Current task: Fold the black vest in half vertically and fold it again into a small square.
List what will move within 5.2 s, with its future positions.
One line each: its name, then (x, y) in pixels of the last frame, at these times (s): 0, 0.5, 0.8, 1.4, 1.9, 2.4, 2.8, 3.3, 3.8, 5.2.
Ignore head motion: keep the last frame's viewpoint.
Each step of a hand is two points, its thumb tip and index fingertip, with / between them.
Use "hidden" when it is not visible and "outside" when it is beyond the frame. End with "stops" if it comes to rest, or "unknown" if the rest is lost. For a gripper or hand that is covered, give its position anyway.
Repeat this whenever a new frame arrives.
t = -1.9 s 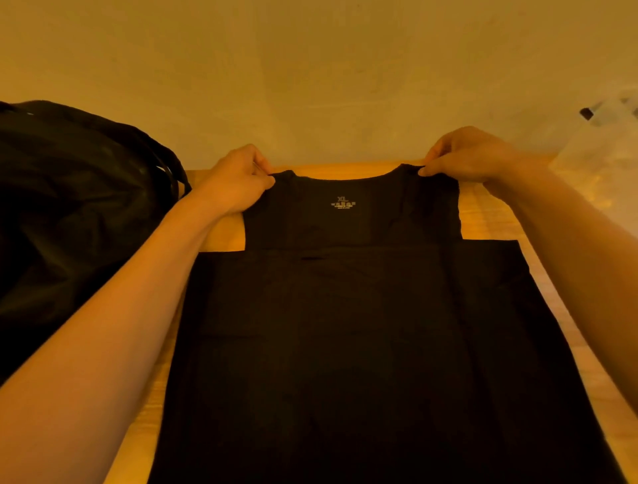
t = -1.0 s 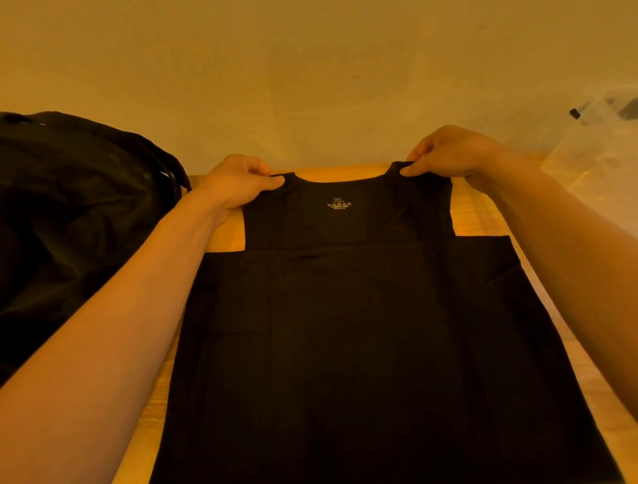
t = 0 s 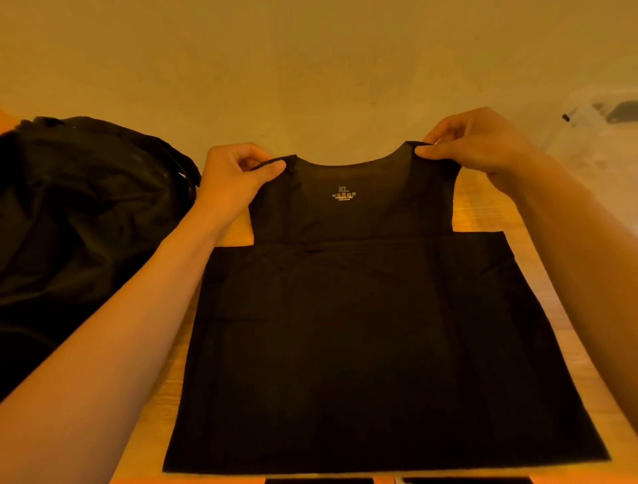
black vest: (364, 314) (372, 344) (370, 350) (370, 347) (376, 347) stops
left hand: (283, 161)/(280, 164) (277, 263)/(276, 255) (276, 313)/(279, 303) (276, 320)/(282, 307) (300, 264)/(302, 231) (301, 268)/(273, 219) (312, 278)/(283, 228) (361, 330)/(336, 262) (504, 268)/(511, 229) (249, 427)/(202, 363)
right hand: (415, 148)/(422, 148) (443, 236)/(449, 228) (449, 303)/(439, 287) (456, 312)/(440, 297) (410, 255)/(405, 232) (411, 248)/(425, 205) (438, 244)/(453, 205) (454, 352)/(483, 291) (483, 385)/(524, 332) (207, 280)/(208, 236)

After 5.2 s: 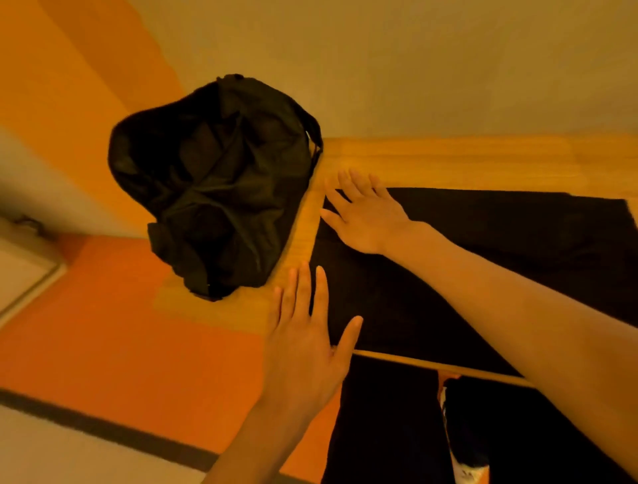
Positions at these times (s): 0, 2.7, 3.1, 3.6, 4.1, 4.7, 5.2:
black vest: (478, 264) (500, 311) (484, 286) (478, 272) (473, 264) stops
left hand: (357, 314)/(319, 267) (301, 298)/(302, 284) (318, 241)/(314, 240) (322, 214)/(317, 218) (329, 212)/(322, 216) (386, 229)/(372, 201) (417, 258)/(384, 208)
right hand: (324, 209)/(326, 178) outside outside outside outside (597, 222)/(607, 204) (518, 257)/(526, 211)

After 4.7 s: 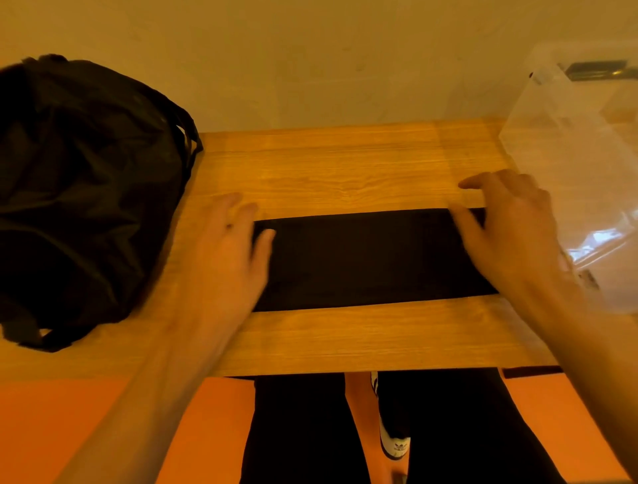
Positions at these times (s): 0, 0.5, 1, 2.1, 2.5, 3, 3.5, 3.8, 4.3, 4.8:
black vest: (359, 258) (359, 258) (359, 258) (366, 254) (370, 254) (368, 251) (377, 237) stops
left hand: (267, 231)/(251, 202) (303, 258)/(267, 208) (299, 248)/(265, 200) (320, 234)/(266, 195) (324, 211)/(288, 168) (354, 197)/(319, 156) (387, 186)/(376, 143) (408, 177)/(400, 135) (413, 159)/(404, 122) (355, 406)/(396, 347)
right hand: (455, 203)/(462, 186) (395, 245)/(401, 198) (413, 231)/(425, 184) (421, 286)/(410, 216) (415, 291)/(423, 234) (406, 314)/(381, 260) (361, 304)/(376, 252) (360, 320)/(347, 250) (387, 351)/(355, 288) (448, 383)/(425, 325)

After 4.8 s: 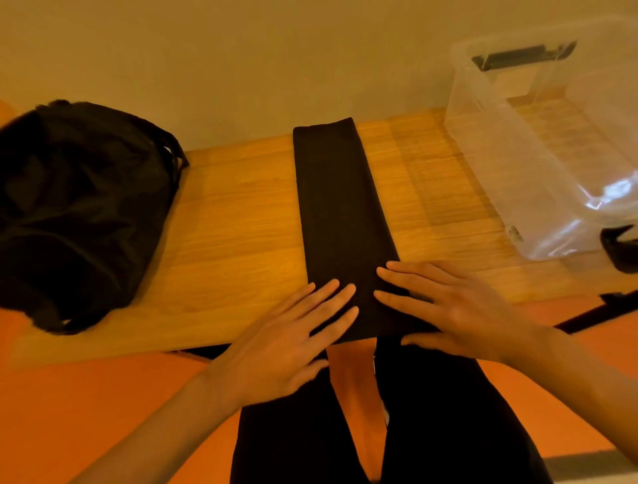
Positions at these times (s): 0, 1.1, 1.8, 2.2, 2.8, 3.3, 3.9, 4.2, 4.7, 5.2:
black vest: (344, 226) (347, 253) (348, 228) (350, 227) (349, 226) (348, 224) (347, 223) (343, 218) (344, 223) (344, 227)
left hand: (327, 363)/(355, 307) (326, 351)/(328, 338) (306, 208)/(305, 228) (317, 210)/(307, 200) (306, 213)/(304, 216) (312, 209)/(300, 205) (315, 210)/(303, 203) (320, 242)/(305, 226) (318, 273)/(305, 259) (314, 280)/(302, 272)
right hand: (401, 332)/(377, 285) (426, 321)/(410, 310) (367, 201)/(370, 219) (367, 202)/(374, 206) (369, 202)/(378, 211) (363, 206)/(366, 198) (362, 206)/(370, 195) (375, 228)/(388, 244) (387, 264)/(396, 279) (390, 272)/(397, 282)

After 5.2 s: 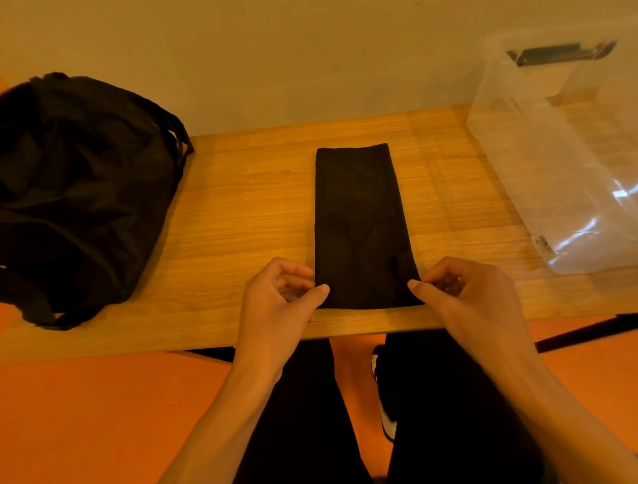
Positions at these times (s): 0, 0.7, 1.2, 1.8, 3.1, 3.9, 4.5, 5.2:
black vest: (362, 228) (362, 231) (360, 229) (360, 229) (365, 236) (364, 246) stops
left hand: (328, 284)/(315, 274) (327, 285)/(312, 277) (352, 269)/(326, 216) (326, 170)/(316, 171) (334, 154)/(327, 137) (324, 211)/(329, 194) (312, 220)/(327, 205) (324, 223)/(310, 227)
right hand: (410, 279)/(418, 291) (405, 279)/(416, 287) (378, 250)/(386, 204) (390, 157)/(390, 162) (370, 148)/(374, 143) (400, 208)/(387, 199) (410, 214)/(390, 209) (406, 220)/(420, 229)

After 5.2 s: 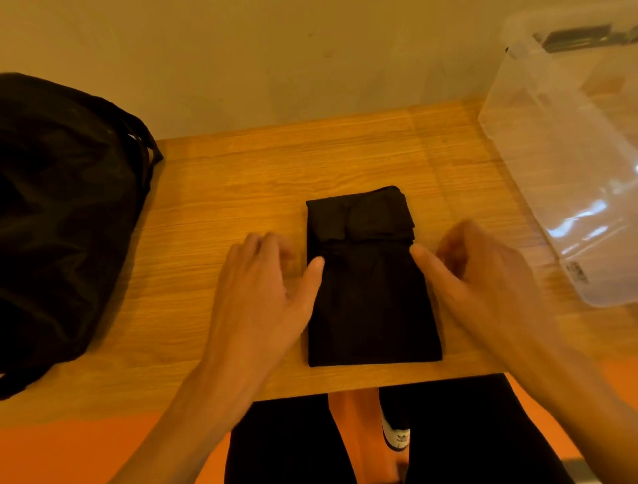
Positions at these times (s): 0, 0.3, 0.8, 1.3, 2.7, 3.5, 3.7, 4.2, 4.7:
black vest: (368, 277) (368, 277) (367, 287) (367, 286) (368, 284) (377, 343) (370, 307) (369, 285) (369, 289)
left hand: (320, 257)/(302, 256) (330, 329)/(318, 348) (328, 332)/(317, 339) (333, 284)/(313, 288) (328, 270)/(326, 256) (359, 435)/(340, 407) (326, 306)/(317, 291) (318, 274)/(313, 258) (321, 307)/(312, 286)
right hand: (419, 251)/(433, 257) (414, 324)/(429, 341) (416, 329)/(433, 342) (405, 282)/(417, 279) (385, 265)/(383, 244) (454, 429)/(451, 400) (409, 311)/(404, 304) (387, 255)/(401, 251) (394, 283)/(402, 249)

